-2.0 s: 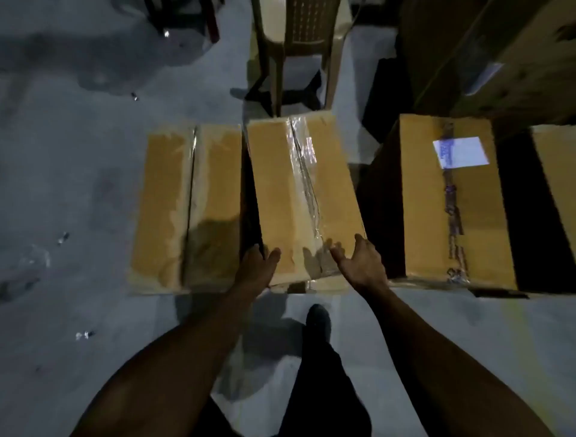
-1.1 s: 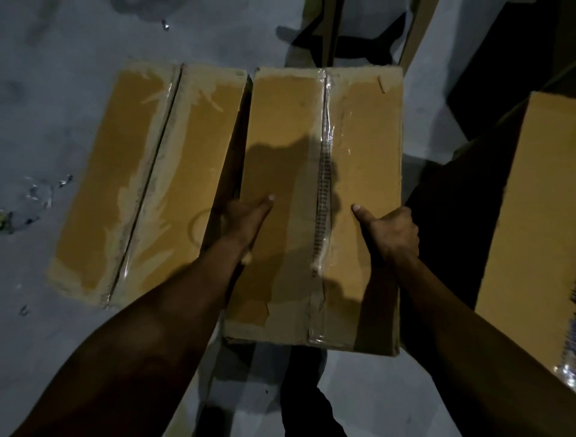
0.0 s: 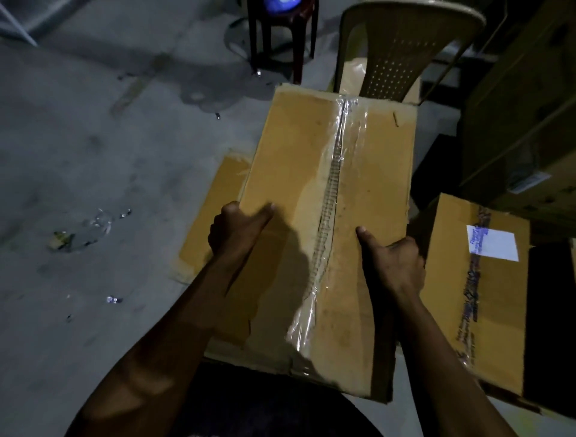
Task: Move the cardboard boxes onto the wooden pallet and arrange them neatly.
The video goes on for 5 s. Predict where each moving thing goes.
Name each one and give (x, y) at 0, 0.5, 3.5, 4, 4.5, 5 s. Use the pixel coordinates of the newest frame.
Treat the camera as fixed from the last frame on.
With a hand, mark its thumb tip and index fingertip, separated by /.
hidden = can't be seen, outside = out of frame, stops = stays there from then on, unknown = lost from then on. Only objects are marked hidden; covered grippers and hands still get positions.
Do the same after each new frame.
brown cardboard box with clear tape: (322, 234) (246, 191) (236, 259) stops
pale tan cardboard box: (331, 322) (331, 322) hidden hidden outside outside
left hand: (274, 198)/(240, 205) (193, 151)/(168, 153) unknown
right hand: (363, 225)/(390, 244) (266, 174)/(292, 194) unknown

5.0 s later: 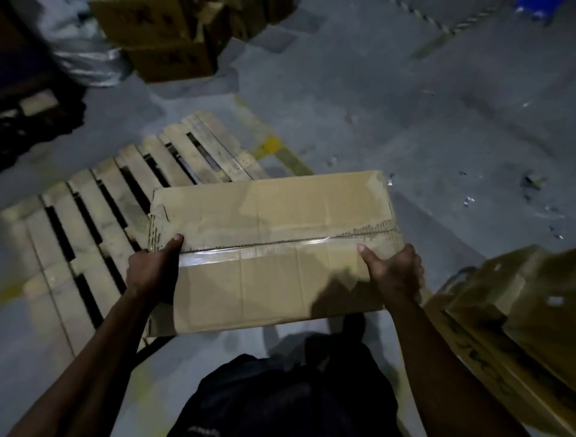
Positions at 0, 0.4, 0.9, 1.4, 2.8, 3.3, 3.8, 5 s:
pale tan cardboard box: (275, 250) (311, 174) (299, 113) (265, 76) (251, 170) (248, 171) (253, 175) (253, 176)
left hand: (180, 232)/(163, 256) (227, 184)/(206, 222) (240, 145)/(248, 178) (238, 125)/(257, 143) (277, 197)/(284, 209) (244, 184)/(233, 204) (244, 191)/(240, 209) (250, 202)/(243, 224)
right hand: (360, 244)/(403, 247) (378, 146)/(408, 140) (340, 70)/(360, 57) (276, 30)/(284, 16) (234, 143)/(221, 132) unknown

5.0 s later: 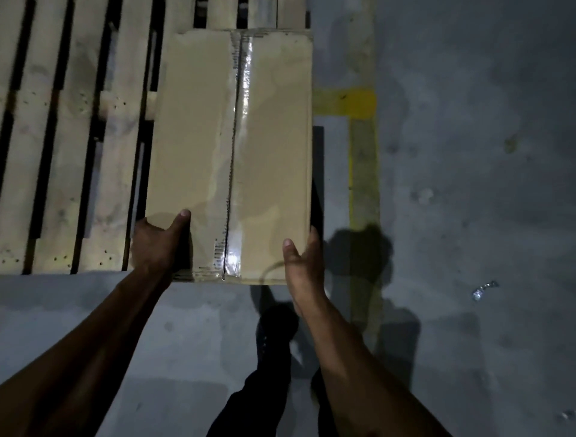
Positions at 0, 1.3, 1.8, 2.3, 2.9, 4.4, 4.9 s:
pale tan cardboard box: (234, 155) (243, 157) (232, 166) (238, 157) (233, 182) (242, 167) (242, 167)
left hand: (186, 207)/(166, 226) (195, 210)/(173, 221) (190, 221)/(171, 247) (199, 220)/(149, 211) (204, 242)/(162, 216) (146, 424)/(113, 391) unknown
right hand: (289, 239)/(315, 225) (294, 247)/(316, 232) (294, 250)/(315, 234) (295, 242)/(322, 217) (301, 247)/(318, 219) (236, 398)/(252, 343) unknown

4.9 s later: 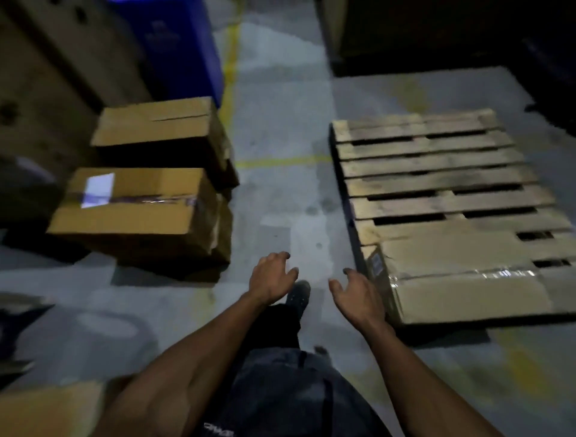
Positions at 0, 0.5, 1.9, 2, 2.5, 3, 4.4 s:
cardboard box with white label and printed tape: (135, 209) (135, 209) (166, 248) (166, 250) (179, 244) (182, 234) (376, 157)
left hand: (296, 269)/(286, 255) (171, 239)/(165, 238) (121, 222)/(137, 237) (119, 222)/(135, 237) (118, 210)/(133, 222) (105, 208)/(119, 233) (362, 68)/(342, 87)
right hand: (333, 278)/(346, 269) (206, 229)/(221, 216) (161, 182)/(175, 174) (160, 184)/(174, 177) (165, 177)/(177, 173) (178, 172)/(191, 167) (401, 117)/(408, 137)

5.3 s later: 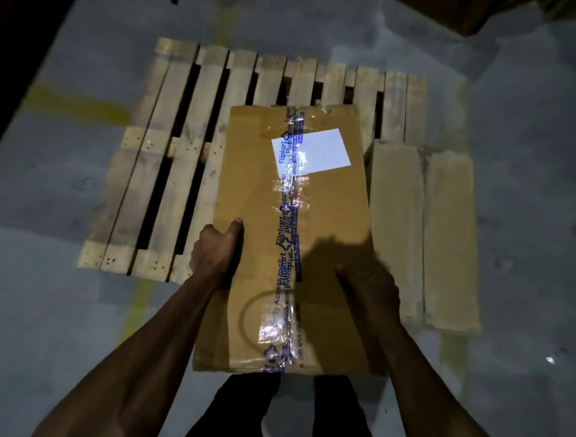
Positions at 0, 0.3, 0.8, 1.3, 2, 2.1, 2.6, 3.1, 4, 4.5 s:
cardboard box with white label and printed tape: (290, 236) (296, 233) (299, 233) (298, 233) (298, 227) (298, 226) (301, 217) (301, 211) (306, 201) (306, 201)
left hand: (240, 214)/(222, 232) (262, 210)/(245, 221) (273, 213)/(255, 219) (277, 219)/(260, 219) (279, 223)/(257, 217) (280, 228)/(253, 212) (279, 268)/(248, 246) (278, 271)/(248, 248) outside/(231, 421) outside
right hand: (339, 267)/(351, 261) (340, 262)/(354, 261) (338, 259)/(359, 259) (337, 268)/(369, 260) (339, 270)/(369, 262) (339, 273)/(367, 262) (324, 336)/(355, 291) (328, 339)/(354, 298) (298, 434)/(297, 390) outside

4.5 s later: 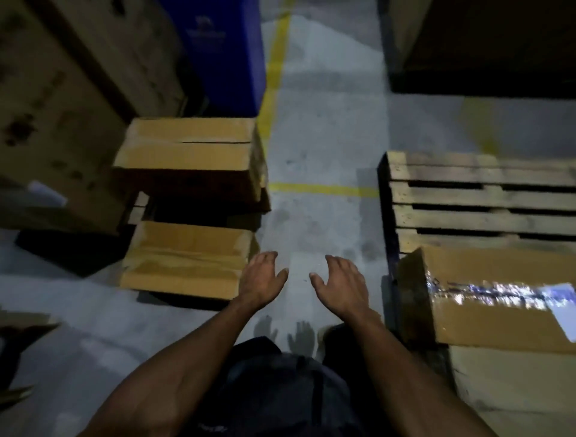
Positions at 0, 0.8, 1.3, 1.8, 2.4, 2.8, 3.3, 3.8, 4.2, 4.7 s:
cardboard box with brown tape: (187, 261) (187, 261) (187, 261) (187, 261) (191, 260) (192, 261) (204, 255) (267, 222) (317, 180) (371, 127)
left hand: (286, 267)/(274, 252) (170, 259)/(158, 273) (138, 237)/(129, 252) (143, 244)/(136, 248) (151, 242)/(132, 246) (148, 244)/(130, 248) (149, 230)/(126, 231) (197, 196)/(156, 190) (246, 145)/(213, 145) (321, 90)/(288, 86)
right hand: (313, 270)/(329, 254) (201, 223)/(211, 208) (197, 223)/(214, 212) (214, 247)/(233, 250) (227, 256)/(249, 261) (231, 258)/(253, 263) (266, 251)/(301, 257) (351, 211)/(398, 215) (406, 174)/(452, 184) (452, 131)/(498, 144)

